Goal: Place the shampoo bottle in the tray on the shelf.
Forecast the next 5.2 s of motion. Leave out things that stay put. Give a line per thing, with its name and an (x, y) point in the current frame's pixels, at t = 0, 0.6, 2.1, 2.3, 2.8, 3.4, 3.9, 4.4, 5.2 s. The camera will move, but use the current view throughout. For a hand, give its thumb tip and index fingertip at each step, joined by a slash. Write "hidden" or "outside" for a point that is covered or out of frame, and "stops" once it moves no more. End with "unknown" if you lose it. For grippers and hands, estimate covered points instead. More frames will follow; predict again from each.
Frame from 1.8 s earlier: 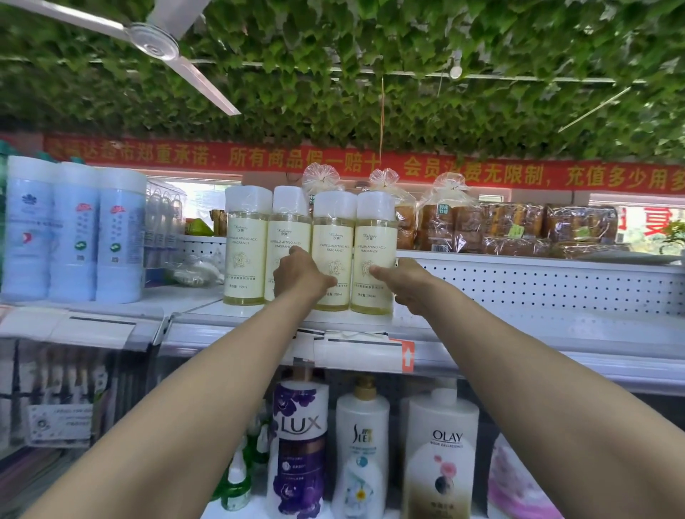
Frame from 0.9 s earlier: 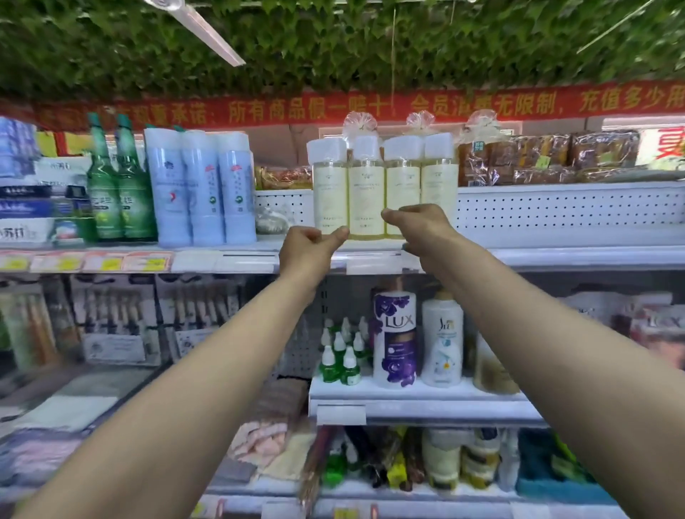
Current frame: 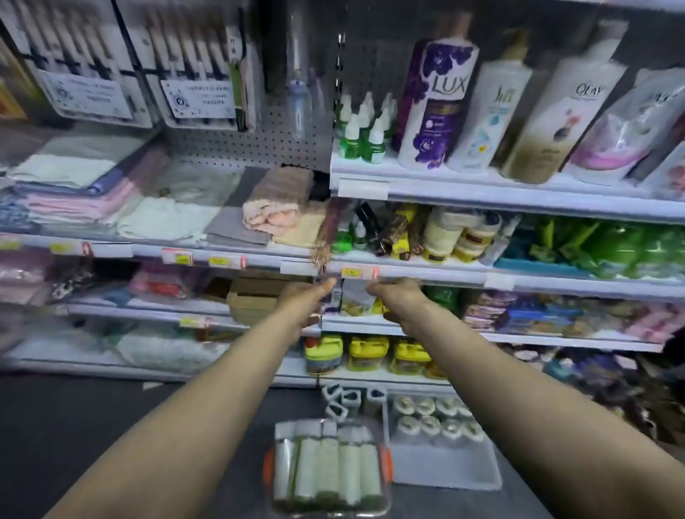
pale yellow shampoo bottle with white cap: (307, 463) (307, 463) (307, 453) (307, 455) (308, 455) (291, 450) (287, 443) (292, 396) (278, 275)
pale yellow shampoo bottle with white cap: (329, 463) (329, 463) (326, 451) (327, 452) (329, 450) (323, 452) (323, 449) (326, 393) (330, 278)
left hand: (336, 279)/(327, 291) (324, 390)/(315, 399) (317, 467)/(294, 466) (321, 474)/(293, 465) (318, 463)/(305, 472) (300, 465)/(297, 458) (302, 452)/(294, 457) (302, 421)/(295, 412) (286, 314)/(281, 295)
right hand: (365, 285)/(376, 292) (350, 388)/(357, 390) (321, 454)/(330, 471) (329, 452)/(333, 471) (334, 456)/(334, 471) (307, 464)/(322, 472) (315, 465)/(319, 468) (320, 410)/(322, 412) (315, 307)/(330, 295)

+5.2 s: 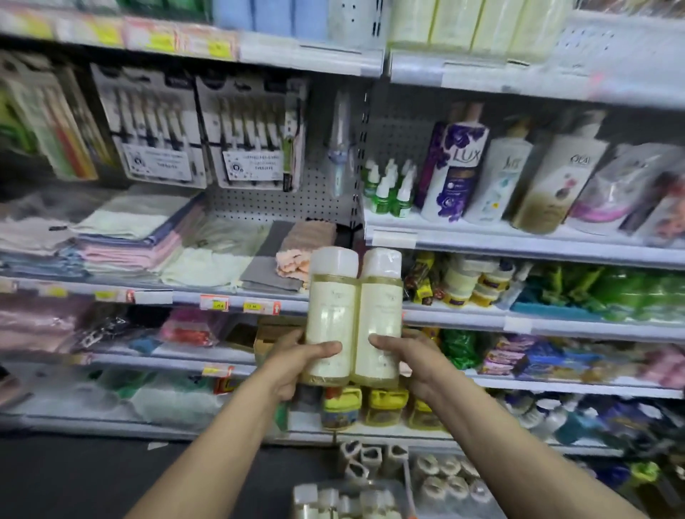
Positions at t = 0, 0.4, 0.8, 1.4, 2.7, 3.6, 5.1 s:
pale yellow shampoo bottle with white cap: (331, 316) (344, 259) (391, 147) outside outside outside outside
pale yellow shampoo bottle with white cap: (379, 318) (402, 261) (457, 152) outside outside outside outside
left hand: (343, 351)/(330, 335) (355, 298)/(344, 278) (395, 201)/(377, 188) outside (449, 7)/(429, 7) (430, 23)/(423, 12) (394, 126)/(381, 128)
right hand: (367, 344)/(375, 335) (382, 289)/(395, 278) (432, 192)/(443, 183) outside outside (449, 16)/(470, 10) (407, 108)/(431, 117)

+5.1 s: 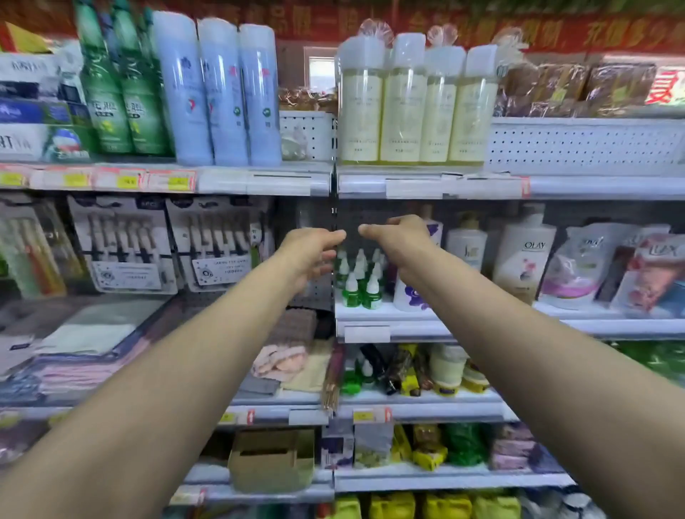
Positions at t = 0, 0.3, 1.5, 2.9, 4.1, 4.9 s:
pale yellow shampoo bottle with white cap: hidden hidden outside outside outside (317, 468)
pale yellow shampoo bottle with white cap: hidden hidden outside outside outside (366, 469)
left hand: (346, 235)/(335, 235) (341, 342)/(338, 343) outside outside outside (333, 478)/(303, 459)
right hand: (354, 221)/(382, 222) (345, 337)/(360, 344) outside outside outside (353, 491)/(374, 460)

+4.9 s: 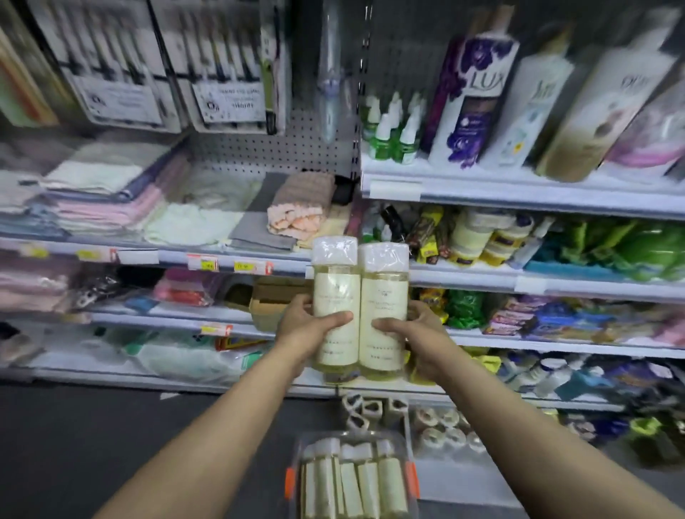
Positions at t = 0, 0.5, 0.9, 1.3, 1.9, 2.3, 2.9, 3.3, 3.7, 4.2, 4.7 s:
pale yellow shampoo bottle with white cap: (336, 306) (380, 186) (476, 56) outside outside outside outside outside outside outside outside
pale yellow shampoo bottle with white cap: (383, 310) (447, 197) (579, 61) outside outside outside outside outside outside outside outside
left hand: (352, 314)/(322, 298) (400, 203)/(364, 179) (514, 64)/(454, 48) outside outside outside outside outside outside outside outside
right hand: (370, 325)/(390, 306) (431, 216)/(456, 195) (562, 77)/(578, 59) outside outside outside outside outside outside outside (496, 5)/(508, 0)

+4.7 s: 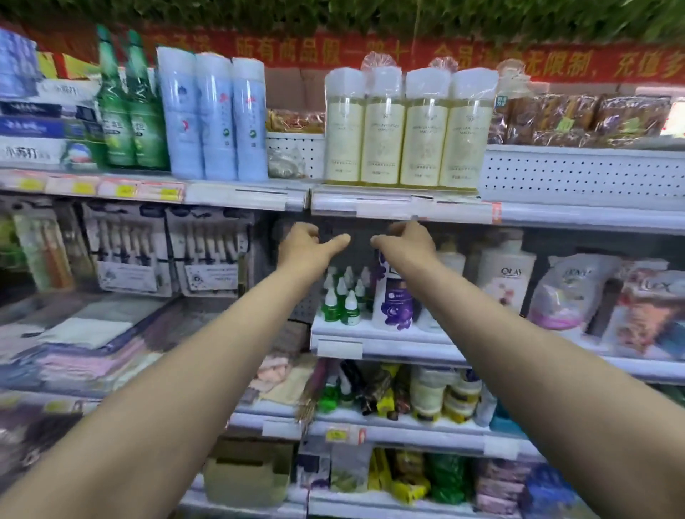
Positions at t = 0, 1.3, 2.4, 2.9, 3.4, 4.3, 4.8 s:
left hand: (348, 232)/(316, 228) outside outside outside outside outside outside
right hand: (374, 237)/(387, 231) outside outside outside outside outside outside

